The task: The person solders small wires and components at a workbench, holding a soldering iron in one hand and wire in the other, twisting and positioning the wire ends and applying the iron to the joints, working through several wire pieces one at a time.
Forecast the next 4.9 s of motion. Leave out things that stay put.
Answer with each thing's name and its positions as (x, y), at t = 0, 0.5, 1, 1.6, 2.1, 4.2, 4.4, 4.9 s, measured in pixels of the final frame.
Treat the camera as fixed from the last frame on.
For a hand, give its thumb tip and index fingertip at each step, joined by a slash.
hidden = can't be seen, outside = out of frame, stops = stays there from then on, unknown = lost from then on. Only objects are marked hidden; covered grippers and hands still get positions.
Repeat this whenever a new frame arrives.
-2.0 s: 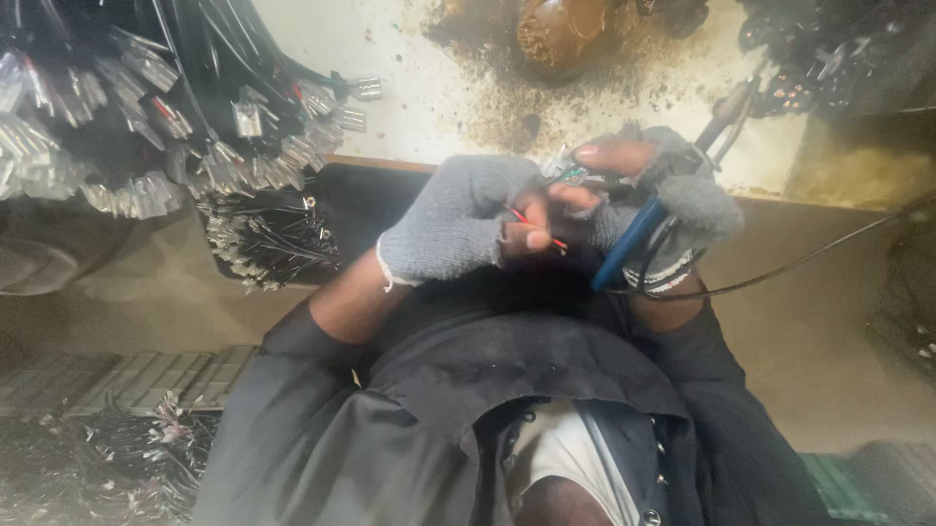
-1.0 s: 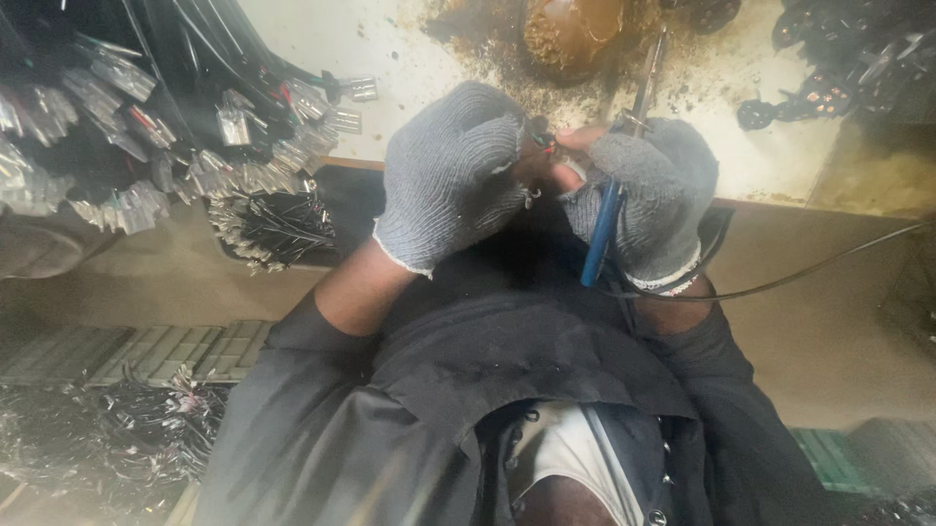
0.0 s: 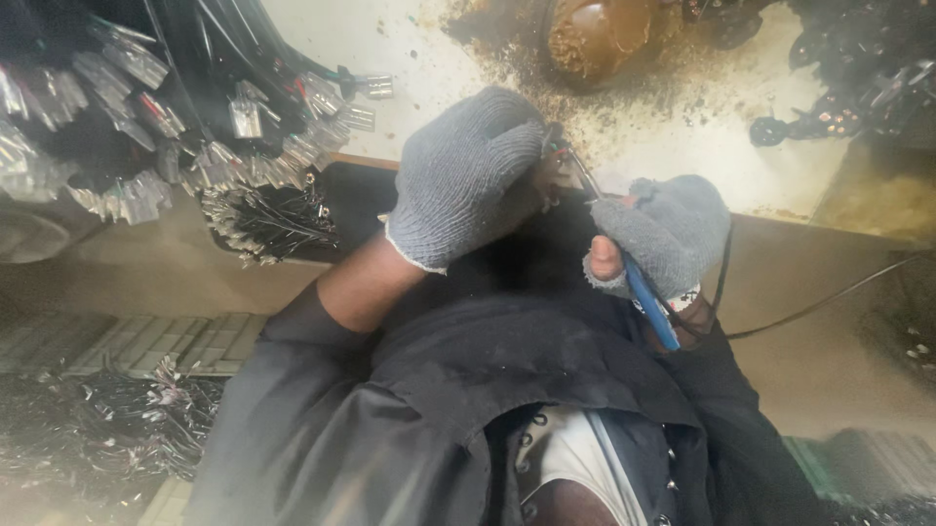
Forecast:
blue-handled soldering iron: (620, 248) (609, 247) (624, 250) (611, 251) (671, 220) hidden (682, 164) (749, 213)
left hand: (540, 168)/(545, 142) (549, 173)/(541, 145) (550, 172)/(550, 139) (551, 159)/(541, 145) (551, 153)/(548, 147) (818, 282)/(905, 262) outside (616, 376)/(626, 349)
right hand: (593, 237)/(600, 217) (584, 232)/(588, 213) (596, 236)/(599, 210) (584, 241)/(587, 227) (625, 231)/(635, 188) (613, 161)/(662, 119) (588, 173)/(591, 151) (663, 167)/(693, 152)

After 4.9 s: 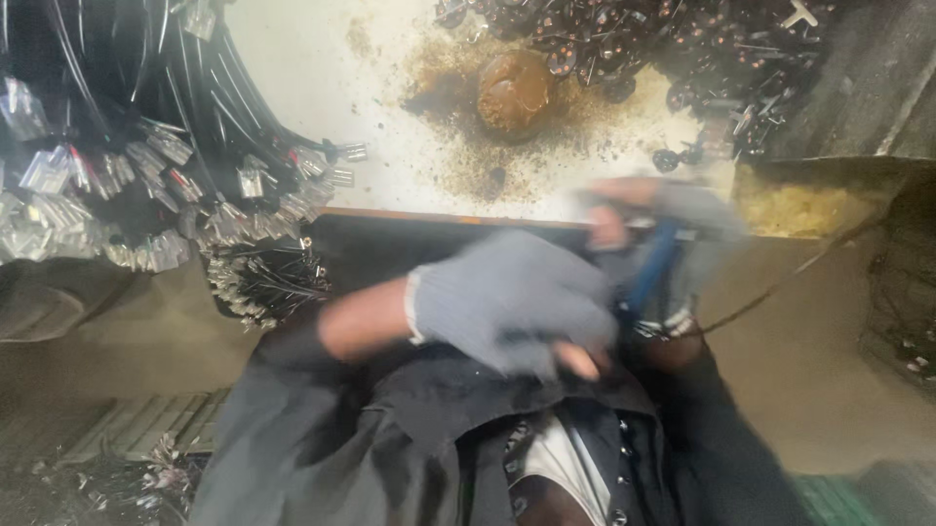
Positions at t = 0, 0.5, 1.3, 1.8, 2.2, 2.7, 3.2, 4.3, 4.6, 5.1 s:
blue-handled soldering iron: (670, 226) (682, 204) (621, 211) (627, 211) (641, 216) (601, 216) (617, 199) (590, 188) (641, 232) (627, 226)
left hand: (575, 375)/(583, 351) (490, 281)/(495, 264) (520, 217)/(521, 197) (504, 226)/(509, 211) (499, 210)/(494, 199) (488, 206)/(483, 217) (515, 216)/(525, 198) (9, 278)/outside (468, 256)/(468, 261) (520, 253)/(509, 199)
right hand: (595, 197)/(617, 182) (619, 184)/(633, 189) (532, 204)/(552, 196) (548, 236)/(558, 216) (562, 234)/(594, 212) (534, 190)/(527, 171) (539, 183)/(567, 188) (511, 184)/(550, 174) (549, 239)/(561, 216) (534, 239)/(542, 226)

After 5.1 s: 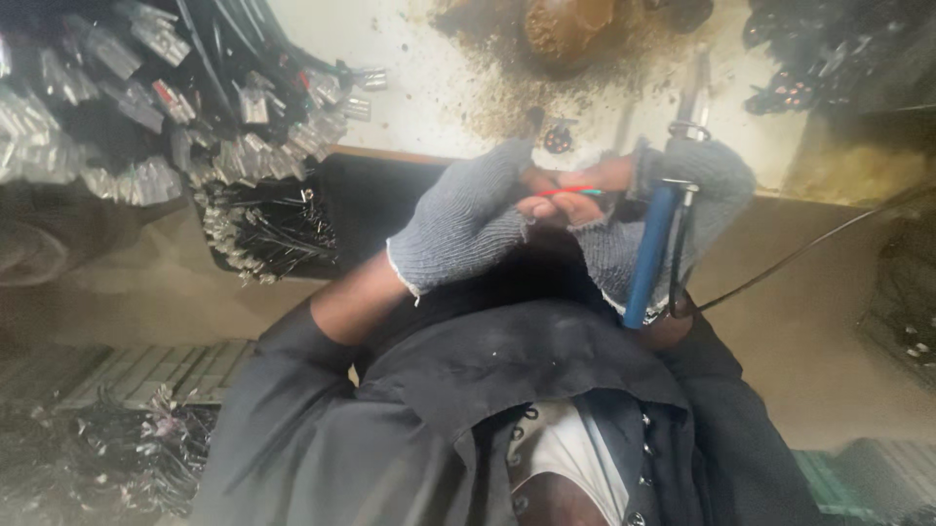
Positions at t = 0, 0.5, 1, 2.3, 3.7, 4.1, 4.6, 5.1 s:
blue-handled soldering iron: (668, 186) (675, 180) (675, 171) (674, 163) (640, 208) (630, 246) (605, 241) (613, 239)
black cable with red and green leads: (532, 194) (534, 208) (516, 173) (510, 202) (523, 167) (527, 174) (530, 172) (533, 165)
left hand: (546, 210)/(538, 149) (547, 210)/(550, 190) (548, 183)/(534, 160) (542, 172)/(520, 169) (532, 172)/(530, 162) (531, 186)/(517, 161) (533, 183)/(518, 162) (537, 173)/(532, 153)
right hand: (563, 195)/(572, 182) (590, 182)/(576, 176) (577, 183)/(584, 157) (586, 166)/(595, 167) (598, 225)/(622, 176) (598, 224)/(611, 203) (580, 228)/(588, 219) (585, 231)/(594, 204)

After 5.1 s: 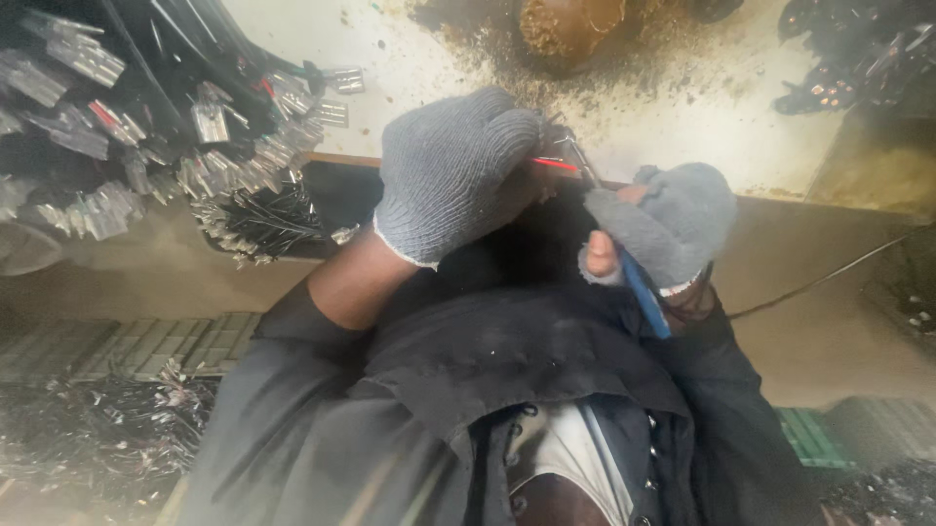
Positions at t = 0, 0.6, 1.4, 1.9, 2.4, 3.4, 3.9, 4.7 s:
blue-handled soldering iron: (617, 241) (627, 244) (649, 231) (632, 218) (663, 224) (670, 164) (679, 153) (683, 187)
small round black contact disc: (559, 137) (559, 137) (563, 138) (558, 129) (558, 136) hidden hidden (529, 88)
left hand: (537, 169)/(532, 149) (538, 169)/(522, 153) (546, 157)/(537, 145) (540, 150)/(532, 142) (535, 150)/(535, 139) (532, 186)/(534, 155) (523, 164)/(520, 147) (537, 176)/(522, 177)
right hand: (588, 232)/(599, 203) (592, 234)/(600, 208) (606, 235)/(612, 202) (599, 205)/(609, 175) (614, 235)/(643, 202) (563, 165)/(581, 151) (568, 159)/(583, 152) (582, 189)/(590, 186)

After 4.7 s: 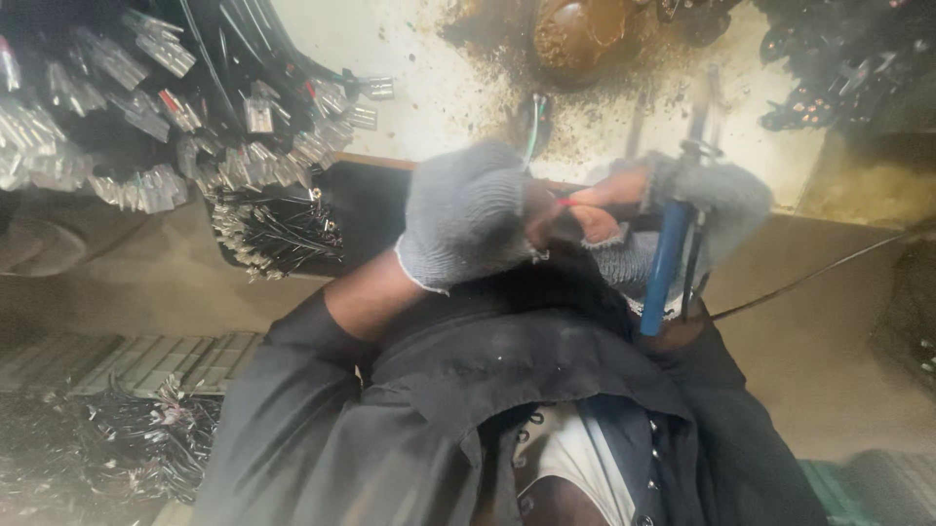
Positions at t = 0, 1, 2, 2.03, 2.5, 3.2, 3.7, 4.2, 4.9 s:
blue-handled soldering iron: (682, 202) (701, 166) (617, 171) (617, 171) (608, 179) (614, 251) (589, 263) (613, 256) (590, 263)
black cable with red and green leads: (534, 183) (495, 56) (527, 159) (529, 159) (532, 158) stops
small round black contact disc: (540, 99) hidden (545, 156) (546, 155) (542, 153) (546, 154) stops
left hand: (545, 185)/(531, 184) (517, 62)/(500, 66) (534, 166)/(517, 161) (536, 164)/(517, 159) (539, 165)/(518, 160) (534, 157)/(528, 153) (535, 169)/(533, 152) (539, 172)/(530, 150) (540, 163)/(531, 151)
right hand: (587, 202)/(594, 201) (603, 151)/(610, 154) (557, 165)/(565, 148) (555, 166)/(566, 148) (564, 177)/(561, 146) (568, 234)/(581, 208) (566, 243)/(577, 238) (578, 232)/(582, 222) (581, 255)/(579, 254)

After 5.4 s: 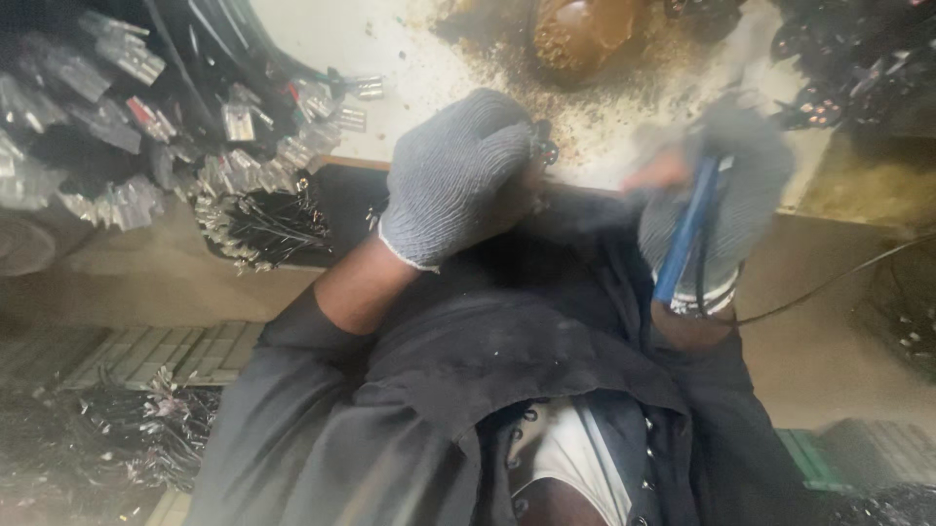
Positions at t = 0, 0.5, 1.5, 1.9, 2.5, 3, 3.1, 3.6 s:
blue-handled soldering iron: (708, 172) (752, 147) (755, 203) (674, 176) (626, 207) (665, 163) (659, 155) (672, 160)
small round black contact disc: hidden (677, 92) (618, 137) (607, 139) (605, 128) (584, 133) (585, 133) (584, 151)
right hand: (674, 183)/(704, 124) (682, 105)/(718, 102) (651, 147)/(680, 149) (594, 130)/(607, 140) (596, 187)/(593, 169) (585, 141)/(603, 129) (585, 131)/(607, 118) (580, 154)/(610, 154)

